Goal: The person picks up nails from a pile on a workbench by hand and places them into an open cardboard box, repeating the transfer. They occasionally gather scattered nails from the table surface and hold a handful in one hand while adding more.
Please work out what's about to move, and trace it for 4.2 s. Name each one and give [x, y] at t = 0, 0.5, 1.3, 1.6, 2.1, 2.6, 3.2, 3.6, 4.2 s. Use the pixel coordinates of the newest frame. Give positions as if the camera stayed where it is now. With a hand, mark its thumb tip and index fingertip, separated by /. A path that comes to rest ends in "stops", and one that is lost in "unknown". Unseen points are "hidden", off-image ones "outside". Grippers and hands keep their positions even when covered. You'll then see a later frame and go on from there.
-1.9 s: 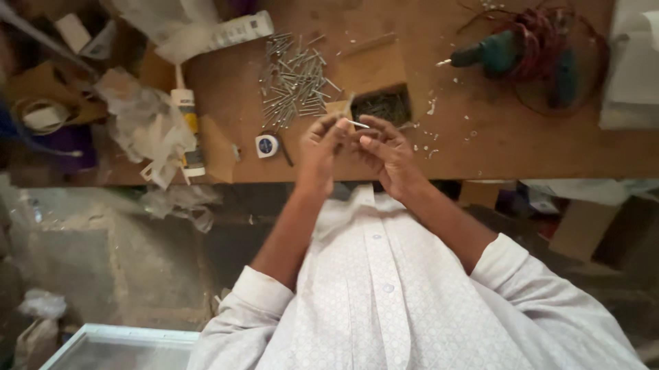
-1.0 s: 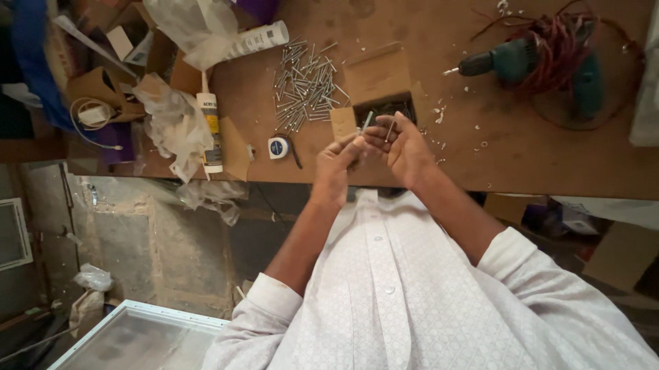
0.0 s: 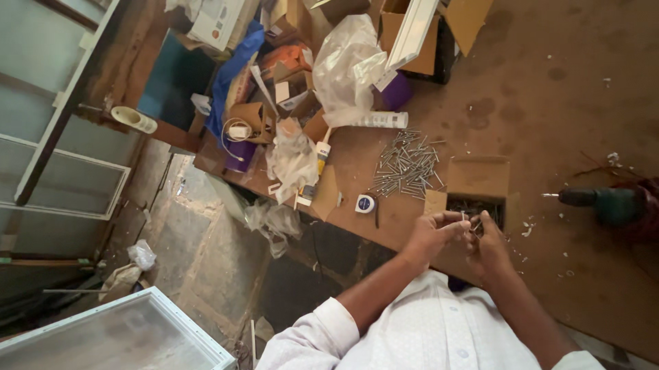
handful of steel nails: [477, 225] [477, 225] [477, 268] [448, 272] [431, 236] [415, 252] [422, 240] [417, 252] [419, 248]
left hand: [465, 225]/[466, 220] [474, 234]/[472, 223] [401, 192]/[402, 180] [408, 192]/[408, 188] [407, 189]/[415, 187] [392, 206]/[392, 200] [402, 212]/[406, 215] [390, 210]/[388, 204] [391, 208]/[391, 209]
right hand: [486, 213]/[475, 221] [489, 211]/[477, 217] [501, 260]/[482, 254] [470, 263]/[454, 258] [453, 226]/[434, 221] [430, 239]/[418, 238] [447, 236]/[428, 229] [433, 241]/[420, 241] [435, 239]/[421, 237]

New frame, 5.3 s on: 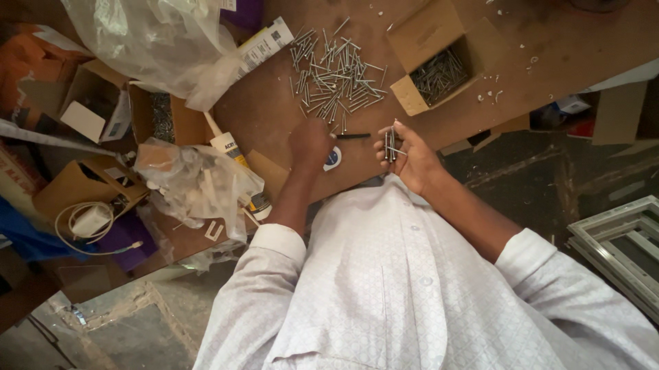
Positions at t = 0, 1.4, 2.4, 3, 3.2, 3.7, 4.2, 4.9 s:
handful of steel nails: [391, 146] [407, 147] [403, 146] [407, 157] [411, 159] [382, 129] [402, 144] [468, 109]
left hand: [330, 137]/[323, 135] [346, 154]/[342, 143] [348, 128]/[342, 120] [314, 75]/[317, 59] [317, 84]/[315, 79] [338, 103]/[340, 102] [341, 91]/[333, 87] [340, 127]/[337, 126]
right hand: [400, 122]/[384, 134] [411, 128]/[402, 135] [407, 126]/[396, 135] [407, 139]/[399, 145] [412, 138]/[403, 145] [396, 106]/[377, 114] [422, 118]/[398, 124] [486, 79]/[464, 88]

